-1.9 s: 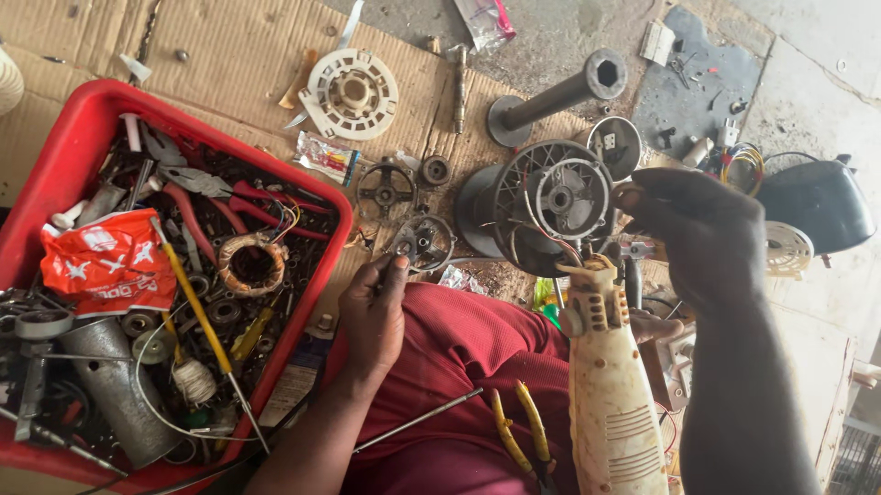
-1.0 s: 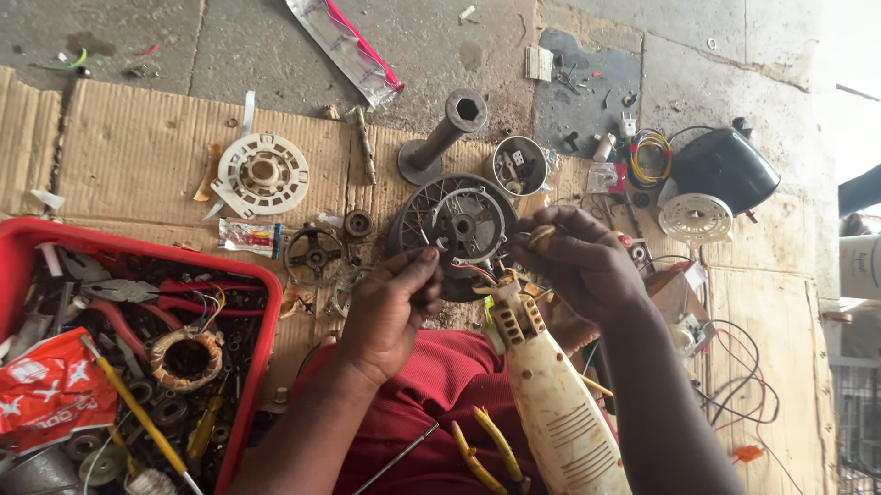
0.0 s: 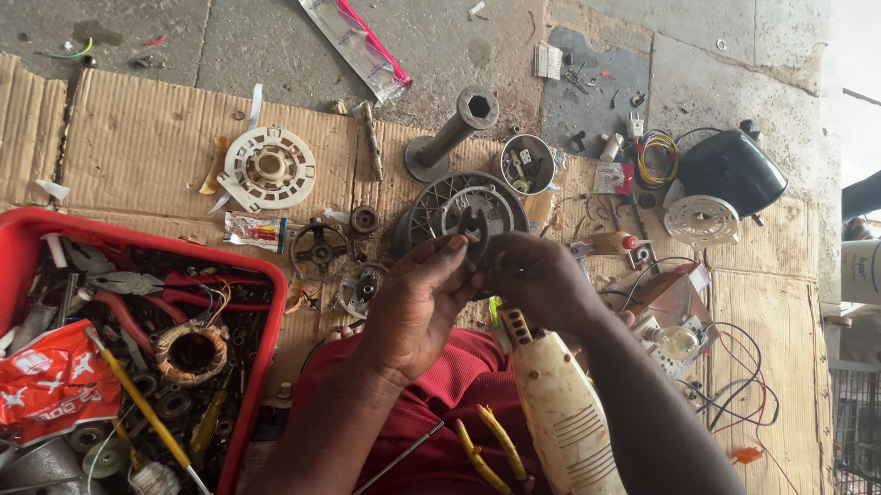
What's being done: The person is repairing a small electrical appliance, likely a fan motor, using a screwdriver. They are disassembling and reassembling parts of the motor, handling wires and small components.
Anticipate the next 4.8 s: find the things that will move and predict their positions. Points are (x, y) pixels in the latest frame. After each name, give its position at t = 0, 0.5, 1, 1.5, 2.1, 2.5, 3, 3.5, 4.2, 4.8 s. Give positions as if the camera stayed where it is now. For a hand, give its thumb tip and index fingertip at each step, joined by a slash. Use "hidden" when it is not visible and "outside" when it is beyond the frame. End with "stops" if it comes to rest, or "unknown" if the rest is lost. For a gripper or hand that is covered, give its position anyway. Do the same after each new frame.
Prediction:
dark metal retainer plate: (474, 231) (405, 260) (434, 266) (493, 250) (594, 245) (599, 251) (595, 255) (552, 242) (370, 279) (375, 304)
small metal bushing: (470, 244) (477, 224) stops
left hand: (451, 246)/(466, 241) (392, 276)/(400, 269) (416, 267)/(428, 273) (478, 247)/(490, 259) (466, 234)/(465, 217) (465, 220)/(462, 210) (469, 232)/(465, 219) (480, 215)/(477, 208) (378, 294)/(384, 292) (376, 325)/(380, 322)
right hand: (479, 279)/(478, 254) (475, 234)/(473, 217) (501, 216)/(491, 207) (506, 244)/(489, 230) (617, 249)/(595, 235) (625, 261)/(603, 245) (616, 263)/(599, 247) (563, 250)/(555, 234) (530, 251)/(512, 215) (524, 224)/(507, 215)

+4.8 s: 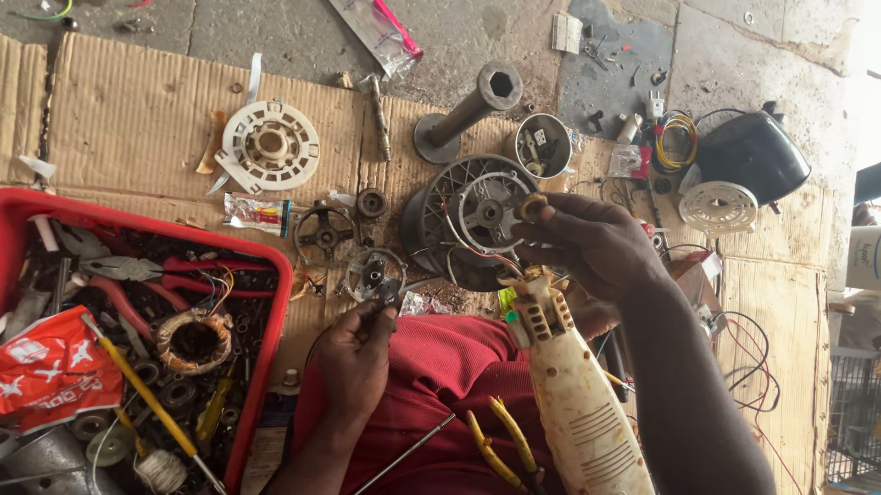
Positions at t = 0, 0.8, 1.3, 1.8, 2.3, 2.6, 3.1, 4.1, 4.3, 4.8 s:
brown felt washer: (533, 208) (488, 210) (487, 213) (487, 213) hidden hidden hidden hidden hidden hidden
dark metal retainer plate: (388, 292) (389, 294) (390, 292) (481, 251) (493, 215) (490, 210) (488, 209) (493, 218) stops
left hand: (389, 313)/(393, 311) (393, 315)/(393, 301) (392, 310)/(392, 294) (481, 272)/(480, 256) (419, 290)/(419, 278) (410, 300)/(414, 291) (403, 303)/(405, 290) (404, 291)/(402, 280) (434, 233)/(430, 224) (441, 216)/(435, 208)
right hand: (550, 213)/(530, 203) (499, 217)/(493, 203) (497, 202)/(490, 190) (501, 251)/(491, 227) (508, 207)/(492, 192) (506, 200)/(486, 187) (500, 196)/(489, 190) (584, 201)/(586, 198) (589, 304)/(592, 300) (561, 355)/(557, 334)

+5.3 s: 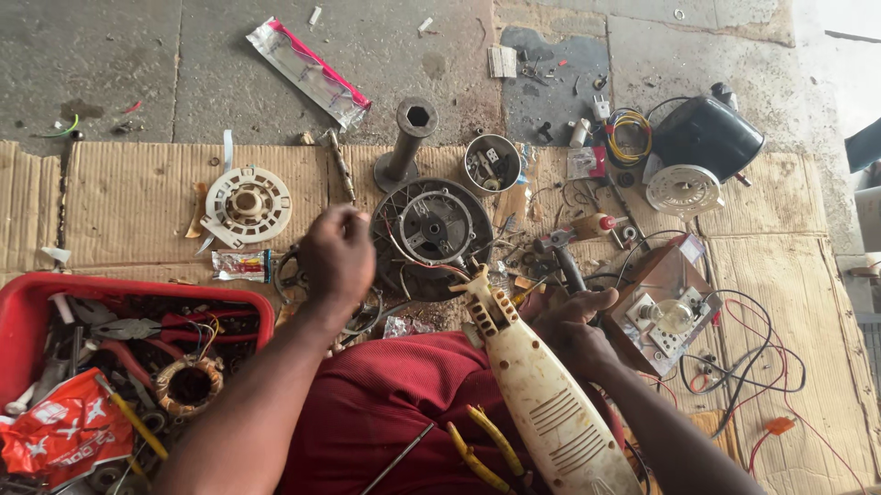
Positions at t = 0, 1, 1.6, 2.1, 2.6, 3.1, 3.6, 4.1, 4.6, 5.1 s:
green-handled screwdriver: hidden (508, 269) (429, 213) (424, 214) (431, 212) (433, 214) (430, 210) (423, 218) (412, 212) (417, 200)
left hand: (363, 214)/(362, 215) (467, 278)/(451, 258) (408, 231)/(392, 215) (405, 224)/(402, 226) (408, 225)/(405, 225) (408, 225)/(405, 224) (409, 224)/(405, 223) (411, 222)/(399, 227) (404, 219)/(403, 220) (404, 222)/(405, 222)
right hand: (548, 349)/(545, 336) (486, 292)/(482, 281) (440, 217)/(427, 202) (434, 223)/(423, 206) (443, 221)/(428, 205) (437, 216)/(427, 204) (439, 217)/(428, 205) (431, 237)/(434, 219) (422, 219)/(424, 217) (422, 215)/(430, 207)

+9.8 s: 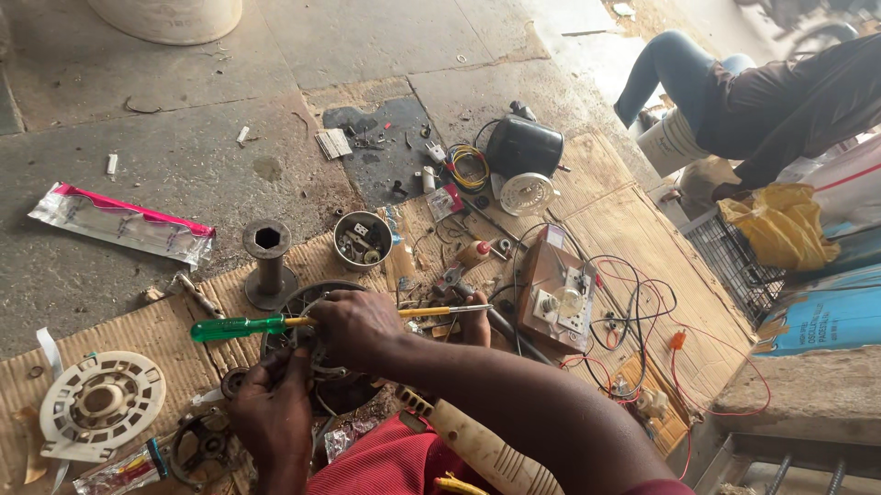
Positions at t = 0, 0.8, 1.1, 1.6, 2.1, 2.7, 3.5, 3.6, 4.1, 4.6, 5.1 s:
green-handled screwdriver: (314, 320) (313, 318) (315, 317) (316, 323) (317, 325) (315, 324) (318, 324) (320, 328) (331, 288) (470, 204) (347, 258)
left hand: (300, 353)/(297, 353) (300, 354)/(293, 351) (306, 355)/(299, 350) (303, 355)/(300, 352) (304, 356)/(296, 352) (303, 357)/(301, 352) (306, 357)/(301, 354) (306, 356)/(302, 354) (299, 353)/(295, 352) (296, 325)/(289, 319) (297, 324)/(295, 326)
right hand: (315, 329)/(312, 321) (324, 343)/(320, 319) (325, 329)/(315, 316) (326, 330)/(313, 323) (319, 342)/(327, 330) (315, 334)/(316, 321) (314, 334)/(323, 324) (319, 334)/(324, 326) (349, 300)/(348, 277) (491, 148)/(464, 136) (381, 231)/(384, 191)

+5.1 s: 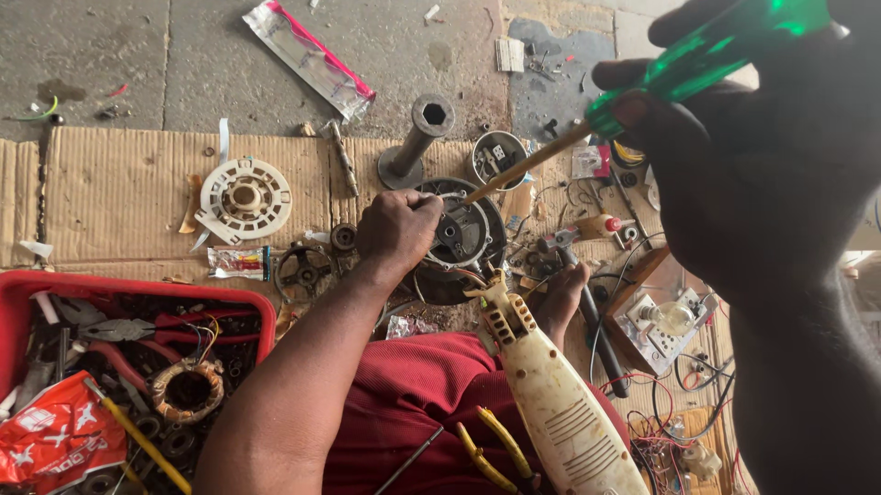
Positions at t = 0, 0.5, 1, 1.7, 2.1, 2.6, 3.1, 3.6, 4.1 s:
green-handled screwdriver: (585, 129) (568, 127) (505, 186) (539, 128) (552, 133) (566, 150) (584, 140) (592, 139) (582, 150)
left hand: (438, 200)/(432, 202) (438, 201)/(432, 203) (440, 202)/(432, 205) (436, 202)/(432, 208) (439, 202)/(434, 207) (439, 222)/(437, 228) (437, 215)/(435, 215) (408, 185)/(415, 176) (386, 213)/(384, 198)
right hand: (638, 116)/(688, 62) (617, 120)/(660, 70) (524, 172)/(587, 94) (604, 96)/(640, 58) (650, 80)/(656, 55) (709, 112)/(684, 88) (574, 257)/(544, 240) (565, 255)/(538, 242) (558, 256)/(535, 245)

